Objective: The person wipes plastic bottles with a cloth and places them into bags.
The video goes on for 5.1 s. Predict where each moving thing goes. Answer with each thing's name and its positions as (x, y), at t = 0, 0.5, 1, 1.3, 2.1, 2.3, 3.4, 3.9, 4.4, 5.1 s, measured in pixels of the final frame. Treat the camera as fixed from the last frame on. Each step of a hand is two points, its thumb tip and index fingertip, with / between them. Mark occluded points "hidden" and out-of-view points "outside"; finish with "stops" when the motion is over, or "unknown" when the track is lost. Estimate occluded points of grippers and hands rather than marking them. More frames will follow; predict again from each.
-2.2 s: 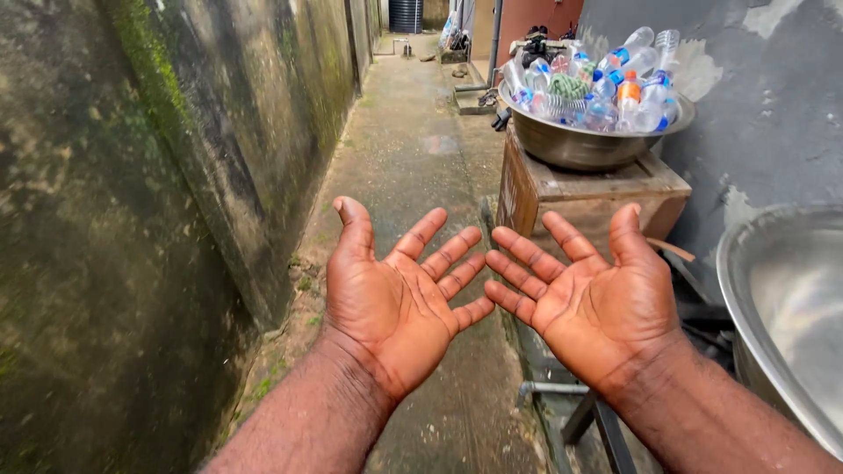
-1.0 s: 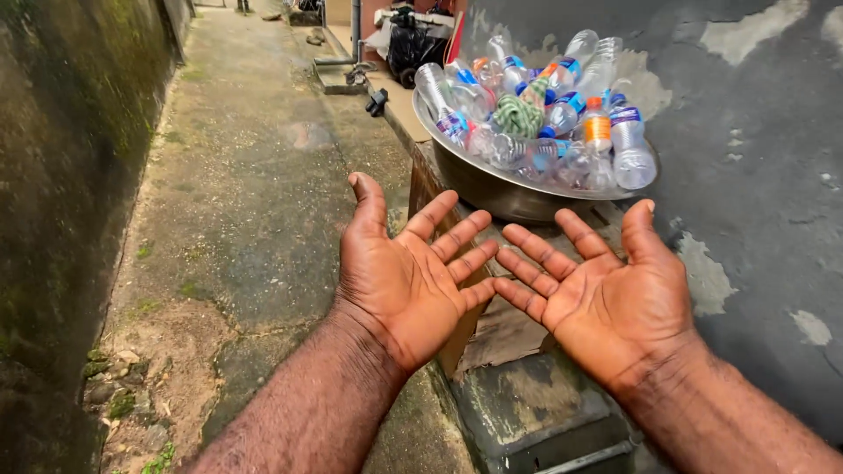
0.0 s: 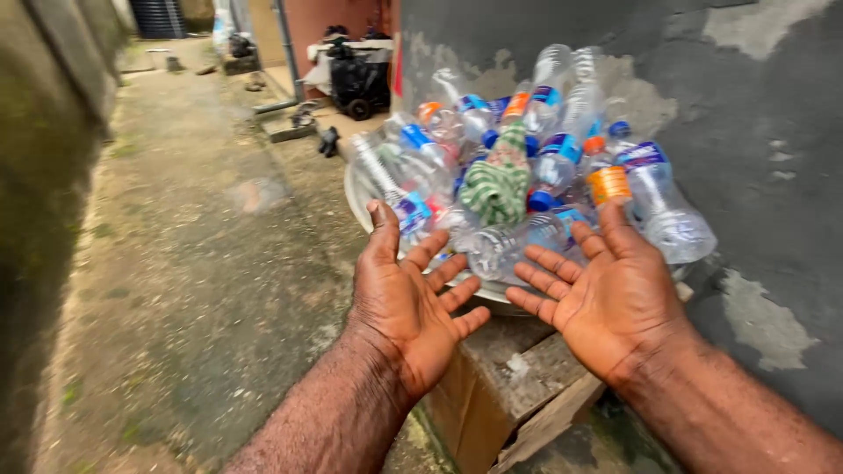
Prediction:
clear Aquasence bottle with blue cap: (527, 244) (527, 244) (534, 231) (535, 246) (454, 270) (460, 252) (495, 235) (510, 280) (541, 294) (495, 261)
green and white checked cloth: (498, 182) (498, 182) (498, 182) (498, 182) (498, 182) (498, 182) (526, 224) (522, 247) (561, 216) (527, 220)
left hand: (367, 200)/(443, 237) (476, 195)/(469, 236) (462, 176)/(489, 212) (452, 175)/(494, 232) (430, 224)/(455, 249) (443, 219)/(445, 231) (481, 185)/(482, 197) (492, 237)/(503, 247) (534, 232)/(532, 226) (482, 208)/(503, 208)
right hand: (618, 193)/(573, 228) (533, 204)/(532, 235) (517, 194)/(540, 207) (535, 213)/(539, 228) (505, 272)/(506, 271) (494, 244)/(529, 234) (542, 199)/(530, 177) (517, 225)/(520, 195) (558, 201)/(564, 176) (513, 172)/(540, 157)

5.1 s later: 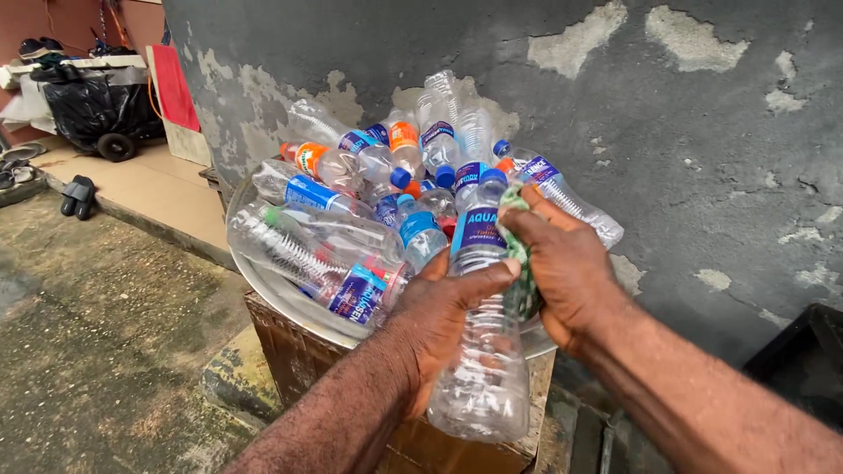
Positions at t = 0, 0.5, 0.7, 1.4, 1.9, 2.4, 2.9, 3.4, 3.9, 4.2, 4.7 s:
clear Aquasence bottle with blue cap: (485, 305) (471, 310) (484, 317) (476, 280) (458, 265) (490, 260) (497, 249) (491, 241) (451, 233) (433, 216) (428, 219)
green and white checked cloth: (519, 257) (540, 248) (549, 271) (512, 287) (497, 287) (532, 276) (538, 294) (522, 275) (505, 303) (485, 311) (507, 300)
left hand: (514, 267)/(495, 252) (469, 249)/(511, 290) (487, 263)/(494, 282) (479, 232)/(467, 263) (438, 217)/(442, 249) (503, 202)/(490, 241) (498, 198)/(491, 231) (509, 198)/(494, 234) (442, 189)/(444, 223) (417, 172)/(434, 211) (411, 176)/(420, 213)
right hand: (509, 215)/(504, 190) (537, 187)/(504, 199) (543, 205)/(522, 214) (505, 228)/(496, 222) (494, 234)/(486, 219) (530, 214)/(496, 218) (534, 222)/(511, 232) (527, 210)/(501, 216) (484, 250)/(493, 236) (499, 226)/(489, 240) (497, 237)/(481, 235)

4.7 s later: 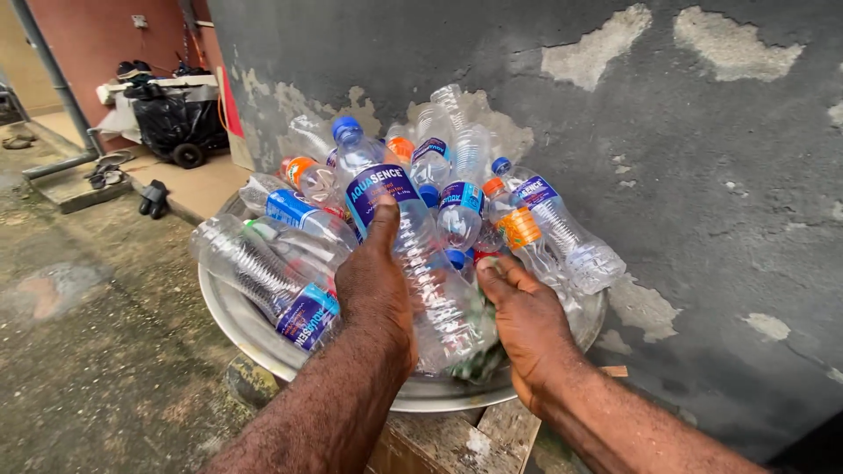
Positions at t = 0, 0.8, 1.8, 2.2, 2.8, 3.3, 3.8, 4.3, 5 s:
clear Aquasence bottle with blue cap: (406, 244) (455, 264) (651, 425) outside hidden hidden hidden hidden hidden
green and white checked cloth: (482, 340) hidden (445, 321) (445, 321) hidden hidden hidden hidden hidden
left hand: (382, 199)/(403, 235) (422, 216)/(451, 225) (459, 328)/(613, 371) outside unknown
right hand: (482, 267)/(473, 262) (589, 251)/(547, 250) outside unknown

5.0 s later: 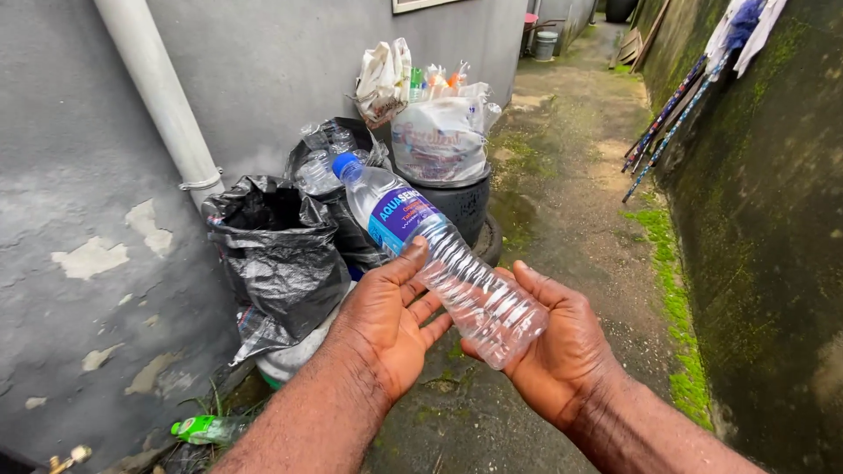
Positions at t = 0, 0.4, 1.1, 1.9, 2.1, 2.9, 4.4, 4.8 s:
clear Aquasence bottle with blue cap: (441, 259) (421, 175) (394, 113) (365, 75) (358, 72) (327, 98) (335, 102) (340, 103)
left hand: (418, 242)/(433, 254) (393, 156)/(416, 174) (375, 104)/(387, 114) (350, 76)/(355, 85) (343, 75)/(346, 83) (317, 100)/(318, 117) (364, 130)/(357, 133) (363, 133)/(365, 132)
right hand: (523, 263)/(488, 275) (467, 165)/(444, 179) (430, 102)/(420, 112) (396, 56)/(390, 67) (386, 54)/(379, 65) (347, 80)/(340, 90) (332, 85)/(320, 95) (333, 89)/(325, 96)

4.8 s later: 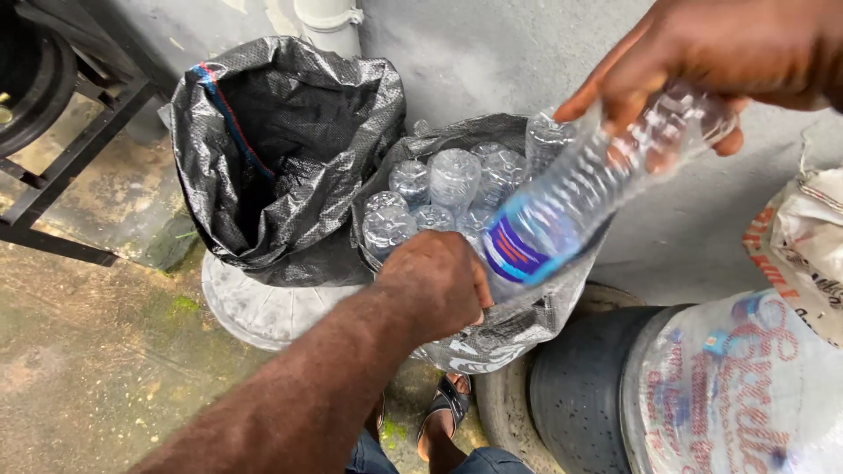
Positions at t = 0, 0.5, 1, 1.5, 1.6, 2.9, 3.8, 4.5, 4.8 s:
clear Aquasence bottle with blue cap: (593, 184) (520, 223) (523, 208) (590, 198) (582, 219) (534, 174) (583, 190) (552, 212) (542, 211)
left hand: (468, 316)/(484, 317) (480, 295)/(500, 298) (467, 277)/(490, 279) (478, 284)/(496, 286) (473, 286)/(498, 285) (476, 260)/(433, 202) (464, 325)/(473, 274) (496, 281)/(462, 206) (492, 271)/(458, 199)
right hand: (629, 134)/(608, 117) (493, 178)/(493, 139) (506, 125)/(514, 113) (586, 119)/(592, 100) (564, 146)/(581, 120) (658, 95)/(645, 157) (660, 113)/(664, 107) (662, 163)/(630, 153) (631, 173)/(621, 153)

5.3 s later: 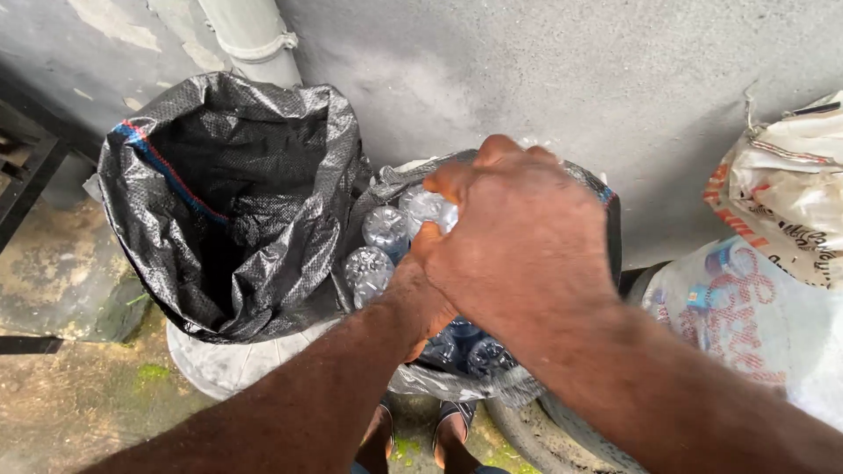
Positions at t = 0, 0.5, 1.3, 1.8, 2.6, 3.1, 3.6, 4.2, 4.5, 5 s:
clear Aquasence bottle with blue cap: (488, 224) (456, 234) (459, 210) (485, 208) (528, 287) (573, 324) outside outside hidden hidden
black woven sack of clear bottles: (474, 336) (474, 336) (474, 336) (474, 336) (521, 327) (543, 344) outside outside outside hidden
left hand: (504, 283)/(446, 228) (467, 289)/(427, 228) (459, 274)/(426, 222) (415, 187)/(408, 184) (467, 239)/(444, 196) (490, 253)/(454, 251) (597, 356)/(545, 326) outside outside unknown
right hand: (438, 245)/(448, 199) (428, 186)/(446, 153) (465, 119)/(514, 113) (542, 235)/(627, 190) (598, 406)/(591, 406) (666, 428)/(648, 435) outside outside unknown

